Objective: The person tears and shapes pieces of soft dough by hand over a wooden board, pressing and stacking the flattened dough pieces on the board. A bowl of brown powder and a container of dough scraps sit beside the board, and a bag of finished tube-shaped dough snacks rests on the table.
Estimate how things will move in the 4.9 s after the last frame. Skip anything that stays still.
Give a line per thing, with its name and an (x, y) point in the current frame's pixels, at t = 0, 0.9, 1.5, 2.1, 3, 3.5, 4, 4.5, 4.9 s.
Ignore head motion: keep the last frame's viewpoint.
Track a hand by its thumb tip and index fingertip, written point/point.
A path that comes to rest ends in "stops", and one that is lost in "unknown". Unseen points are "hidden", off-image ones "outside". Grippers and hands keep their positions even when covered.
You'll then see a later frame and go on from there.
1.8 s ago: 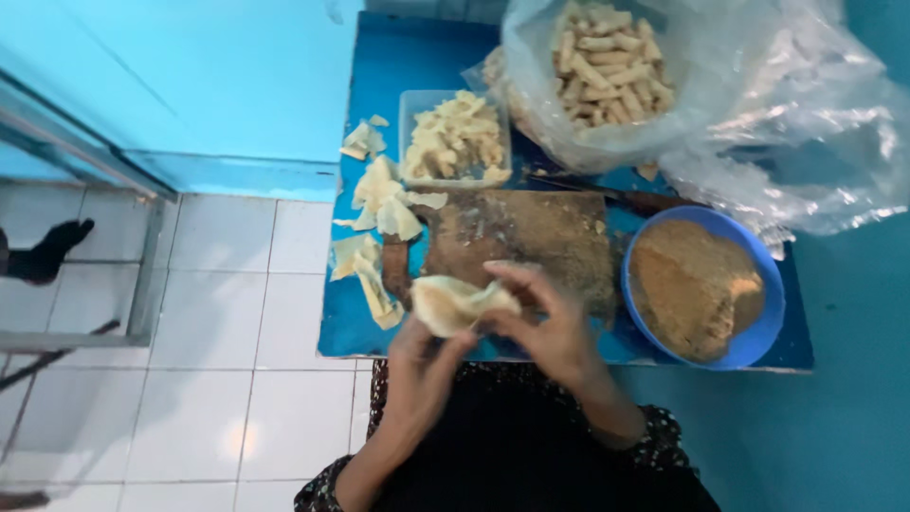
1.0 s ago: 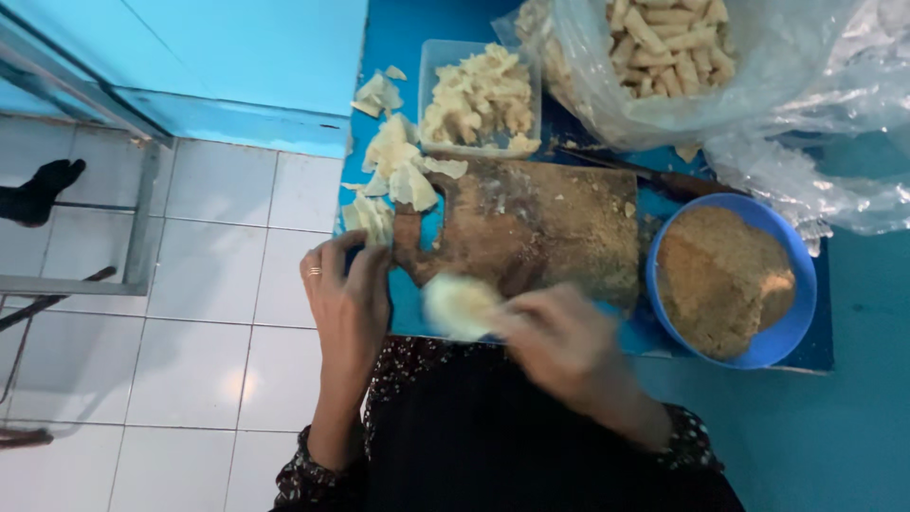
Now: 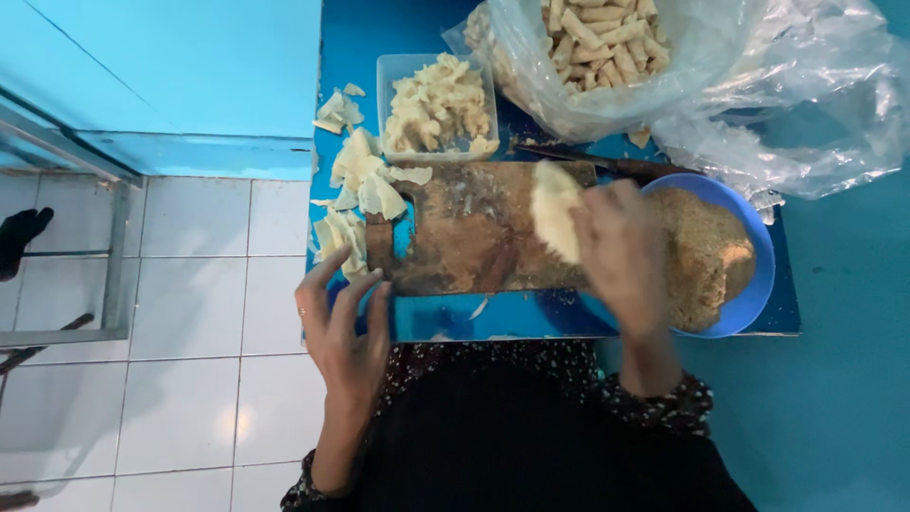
wooden-handled knife: (597, 161) (583, 154) (574, 173) (488, 267) (474, 260) (537, 229) (516, 233) (549, 253) (564, 279)
bunch of thin dough wrappers: (557, 210) (375, 281) (373, 278) (419, 302) stops
left hand: (387, 283)/(377, 269) (364, 281)/(348, 252) (360, 284)/(340, 256) (392, 294)/(387, 265) (390, 295)/(386, 265) (391, 294)/(386, 266) (389, 296)/(387, 261) stops
right hand: (568, 217)/(570, 209) (624, 169)/(631, 155) (602, 189)/(621, 156) (500, 323)/(502, 273) (529, 316)/(500, 261) (555, 292)/(537, 246) (552, 272)/(534, 232) (552, 296)/(560, 262) (564, 330)/(567, 294)

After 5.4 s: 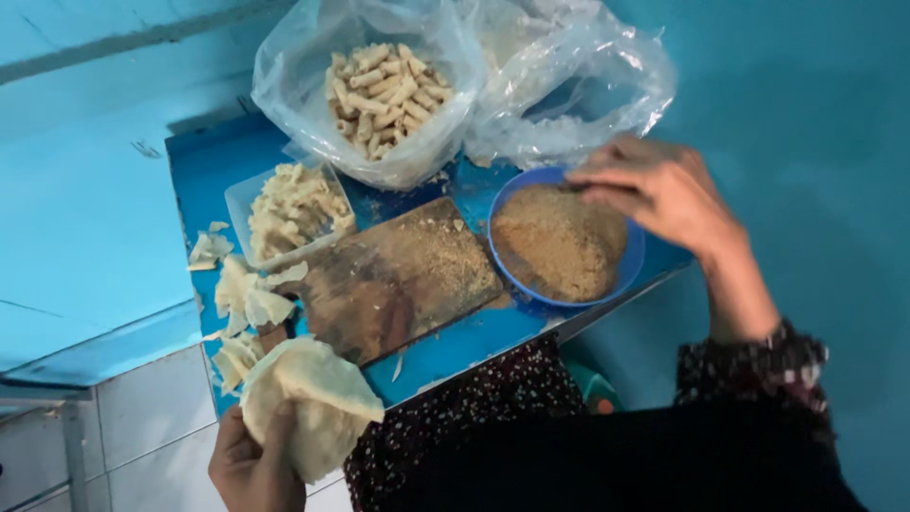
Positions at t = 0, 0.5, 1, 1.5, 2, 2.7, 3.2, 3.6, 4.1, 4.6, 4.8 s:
wooden-handled knife: (572, 185) (522, 164) stops
bunch of thin dough wrappers: (313, 402) (372, 329) (432, 341) (379, 316) (362, 313) (405, 346) (412, 361) (406, 349) (374, 383) (371, 375) (388, 374)
left hand: (285, 406)/(274, 390) (343, 344)/(336, 305) (411, 330)/(411, 301) (314, 375)/(365, 314) (304, 374)/(385, 307) (403, 374)/(388, 372) (410, 380)/(402, 368) (410, 392)/(395, 389) (352, 385)/(353, 372) (393, 398)/(362, 381) (364, 389)/(360, 382)
right hand: (583, 204)/(568, 181) (555, 159)/(537, 149) (480, 309)/(433, 261) (435, 363)/(410, 339) (405, 355)/(393, 342) (431, 344)/(424, 337) (435, 354)/(428, 349) (426, 337)/(414, 328) (417, 337)/(409, 337) (381, 380)/(380, 355) (404, 342)/(400, 329)

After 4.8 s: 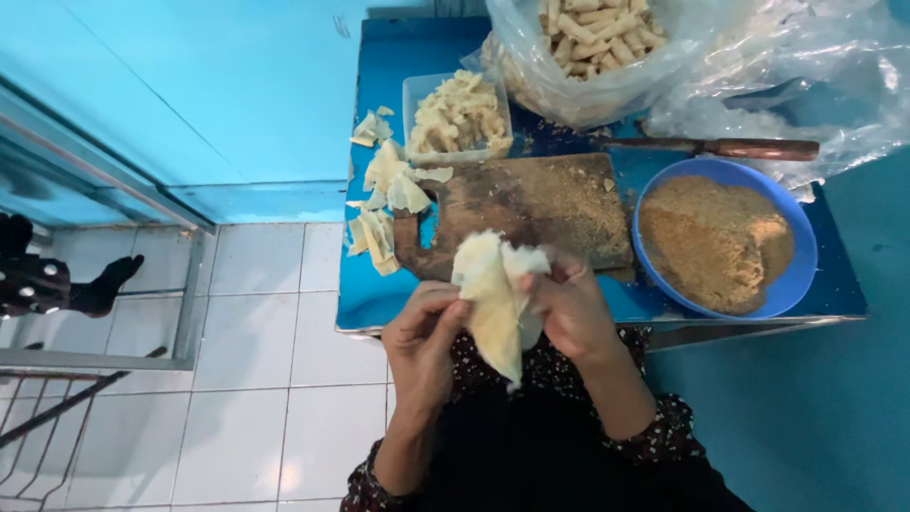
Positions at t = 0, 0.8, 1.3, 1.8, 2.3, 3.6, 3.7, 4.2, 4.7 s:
bunch of thin dough wrappers: (492, 302) (468, 292) (449, 299) (336, 321) (363, 314) (468, 296) (488, 300) (479, 278) (496, 273)
round thin dough wrapper: hidden hidden (503, 294) (616, 272) (500, 200) (500, 217) stops
left hand: (468, 305)/(467, 297) (481, 305)/(460, 282) (437, 302)/(437, 304) (289, 333)/(298, 299) (319, 314)/(331, 296) (398, 293)/(446, 245) (404, 289)/(456, 246) (411, 293)/(454, 252) (473, 297)/(472, 247)
right hand: (515, 280)/(516, 267) (488, 290)/(496, 280) (504, 277)/(496, 265) (637, 263)/(624, 228) (515, 253)/(503, 245) (473, 347)/(466, 309) (478, 342)/(476, 303) (486, 346)/(482, 322) (501, 338)/(495, 331)

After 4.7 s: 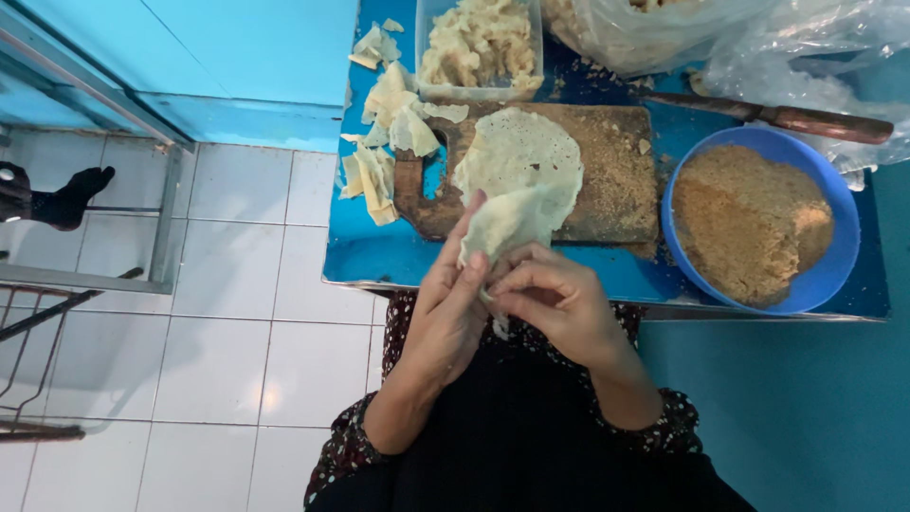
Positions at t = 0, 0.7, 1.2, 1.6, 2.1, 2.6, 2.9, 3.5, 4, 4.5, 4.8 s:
bunch of thin dough wrappers: (505, 230) (564, 299) (493, 255) (487, 252) (501, 263) (506, 269) (498, 262) (512, 278) (505, 287) (509, 278) (478, 275)
left hand: (479, 255)/(481, 198) (470, 273)/(496, 244) (493, 266)/(501, 247) (512, 294)/(512, 272) (507, 291)/(508, 285) (518, 300)/(519, 296) (524, 298)/(525, 294) (510, 282)/(490, 269) (497, 285)/(468, 249) (503, 283)/(502, 273) (481, 282)/(470, 263)
right hand: (501, 300)/(496, 292) (629, 253)/(604, 247) (525, 310)/(542, 290) (527, 300)/(537, 271) (531, 303)/(543, 274) (550, 277)/(546, 272) (545, 299)/(552, 288) (566, 292)/(562, 279) (544, 262)/(554, 254) (541, 278)/(545, 239) (562, 252)/(563, 248)

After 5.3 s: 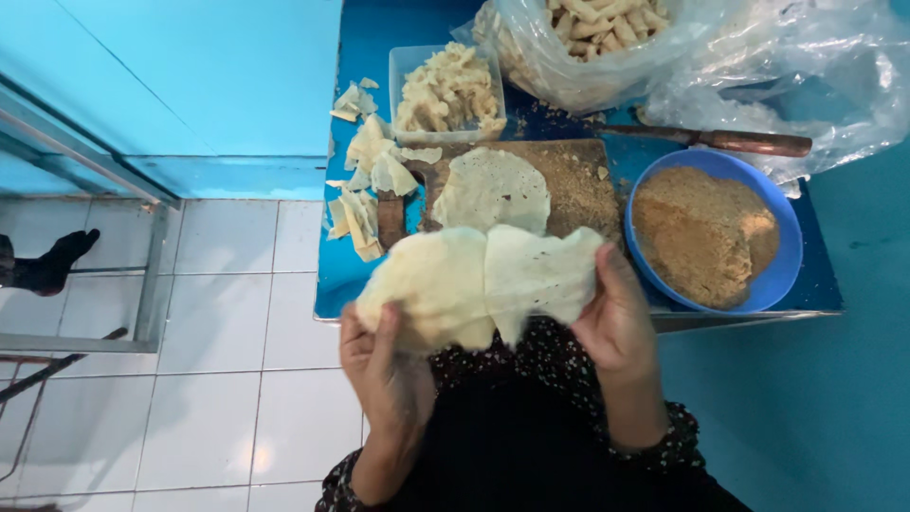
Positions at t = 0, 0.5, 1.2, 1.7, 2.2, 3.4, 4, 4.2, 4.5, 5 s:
bunch of thin dough wrappers: (424, 289) (316, 305) (349, 293) (498, 281) (500, 293) (492, 276) (499, 286) (498, 288) (488, 293) (493, 305)
round thin dough wrapper: (540, 277) (600, 125) (491, 201) stops
left hand: (387, 310)/(379, 296) (283, 316)/(274, 298) (319, 311)/(320, 283) (430, 295)/(461, 277) (457, 301)/(469, 290) (491, 322)/(484, 303) (504, 329)/(493, 314) (500, 333)/(490, 313) (480, 322)/(475, 317) (456, 309)/(453, 315)
right hand: (613, 247)/(582, 239) (605, 162)/(599, 151) (511, 276)/(504, 262) (531, 287)/(533, 227) (539, 304)/(524, 236) (512, 313)/(508, 297) (523, 320)/(515, 315) (520, 325)/(518, 319) (523, 321)/(526, 317) (542, 319)/(540, 309)

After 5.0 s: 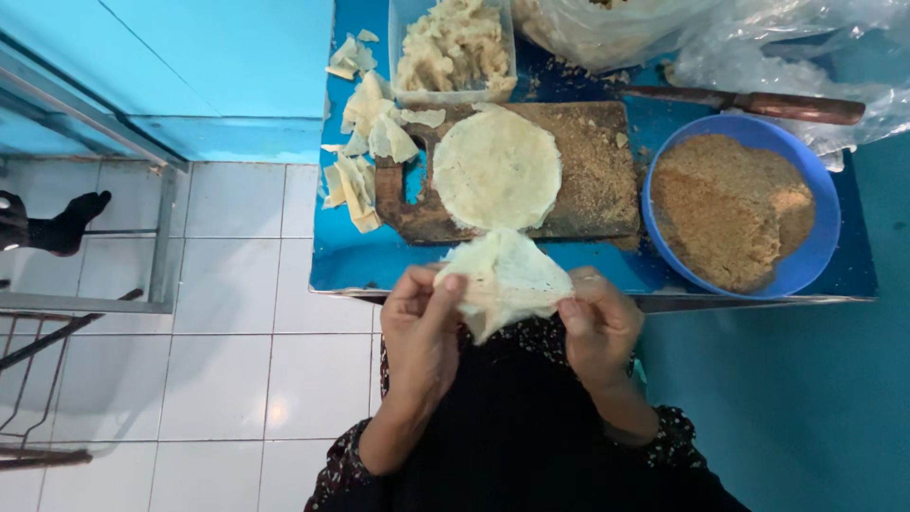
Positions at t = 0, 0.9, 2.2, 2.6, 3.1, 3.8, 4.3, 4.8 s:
bunch of thin dough wrappers: (498, 280) (484, 271) (480, 302) (459, 285) (310, 290) (328, 257) (502, 211) (499, 154)
round thin dough wrapper: hidden hidden (534, 298) (544, 282) (706, 171) (502, 171) (503, 142) (503, 142)
left hand: (459, 283)/(456, 288) (486, 306)/(475, 298) (480, 299)/(462, 284) (426, 271)/(426, 270) (256, 287)/(267, 285) (294, 243)/(299, 240) (462, 183)/(461, 181) (459, 164)/(459, 132)
right hand: (549, 296)/(548, 285) (522, 292)/(517, 249) (546, 278)/(537, 257) (576, 257)/(550, 242) (728, 131)/(724, 116) (510, 245)/(505, 215) (539, 208)/(531, 171) (538, 148)/(541, 121)

